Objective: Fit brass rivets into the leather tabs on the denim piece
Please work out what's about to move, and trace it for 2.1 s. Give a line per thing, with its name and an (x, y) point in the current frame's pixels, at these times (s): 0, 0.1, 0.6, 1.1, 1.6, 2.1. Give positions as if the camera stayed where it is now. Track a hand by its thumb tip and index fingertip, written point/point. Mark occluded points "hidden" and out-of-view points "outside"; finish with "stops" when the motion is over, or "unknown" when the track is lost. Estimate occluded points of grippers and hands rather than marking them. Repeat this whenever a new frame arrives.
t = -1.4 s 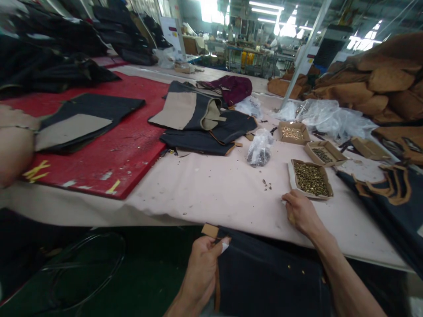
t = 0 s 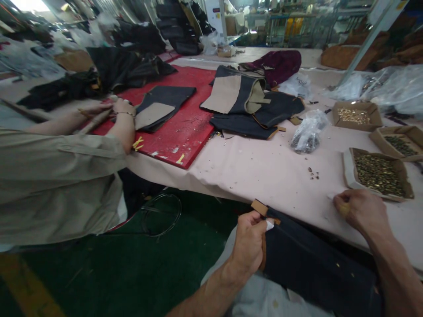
dark denim piece with tan leather tabs: (314, 262) (313, 263) (308, 264) (291, 260) (294, 259) (305, 253)
small brass rivet: hidden hidden hidden (282, 222) (284, 223) (278, 214)
left hand: (276, 224)/(279, 218) (275, 224)/(278, 218) (272, 227)/(276, 219) (282, 221)/(284, 215) (285, 219)/(288, 221) (277, 213)/(280, 214)
right hand: (338, 200)/(341, 203) (339, 201)/(341, 203) (342, 204)/(343, 206) (293, 224)/(288, 225) (291, 219)/(293, 224) (323, 178)/(322, 174)

